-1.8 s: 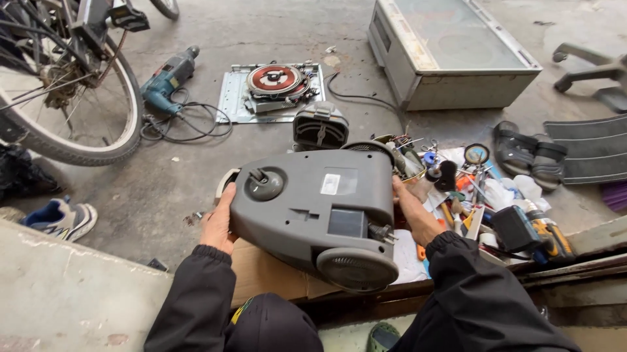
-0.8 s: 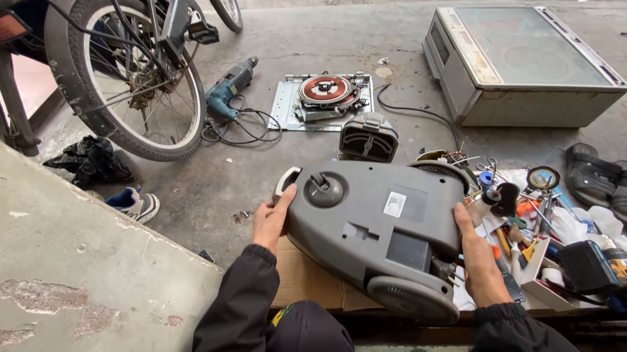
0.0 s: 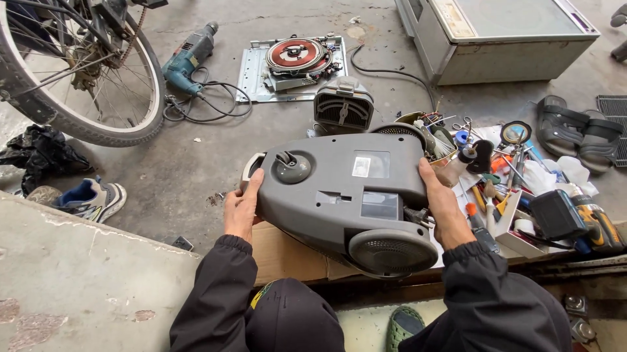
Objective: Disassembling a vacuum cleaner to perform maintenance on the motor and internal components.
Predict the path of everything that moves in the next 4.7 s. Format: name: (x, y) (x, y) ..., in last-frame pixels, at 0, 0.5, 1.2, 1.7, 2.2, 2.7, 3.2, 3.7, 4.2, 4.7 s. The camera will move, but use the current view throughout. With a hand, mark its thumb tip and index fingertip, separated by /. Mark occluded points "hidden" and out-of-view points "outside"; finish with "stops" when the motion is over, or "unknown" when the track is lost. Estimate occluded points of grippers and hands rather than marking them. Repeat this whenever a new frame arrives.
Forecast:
grey canister vacuum cleaner: (343, 200) (342, 204) (350, 201) (347, 207) (350, 202) stops
left hand: (265, 168)/(246, 188) (267, 176)/(248, 190) (270, 176)/(269, 183) (266, 178)/(268, 182) (265, 175)/(268, 177) (253, 175)/(253, 183) (256, 170)/(254, 182) (254, 174)/(252, 186) stops
right hand: (418, 158)/(426, 182) (431, 187)/(431, 201) (456, 258)/(437, 245) (448, 258)/(433, 247) (421, 247)/(417, 240) (434, 244)/(426, 235) (437, 242)/(429, 229) (440, 242)/(441, 226) (440, 244)/(441, 225) (433, 245)/(437, 223)

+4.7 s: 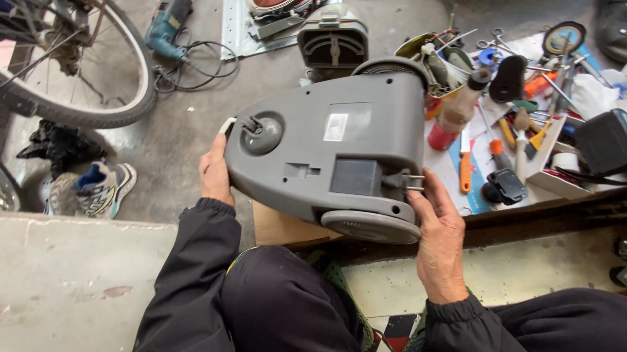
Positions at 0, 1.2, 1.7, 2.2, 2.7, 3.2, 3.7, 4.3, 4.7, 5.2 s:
left hand: (219, 139)/(227, 148) (227, 126)/(233, 134) (220, 137)/(230, 143) (220, 149)/(230, 153) (222, 146)/(231, 150) (228, 127)/(232, 134) (226, 132)/(225, 134) (232, 154)/(235, 162) (229, 159)/(241, 156) (240, 141)/(244, 141)
right hand: (413, 199)/(423, 170) (424, 179)/(426, 156) (427, 172)/(427, 152) (419, 174)/(421, 149) (415, 190)/(425, 158) (428, 172)/(437, 143) (422, 181)/(418, 157) (418, 179)/(421, 156) (428, 183)/(419, 168) (427, 218)/(414, 203)

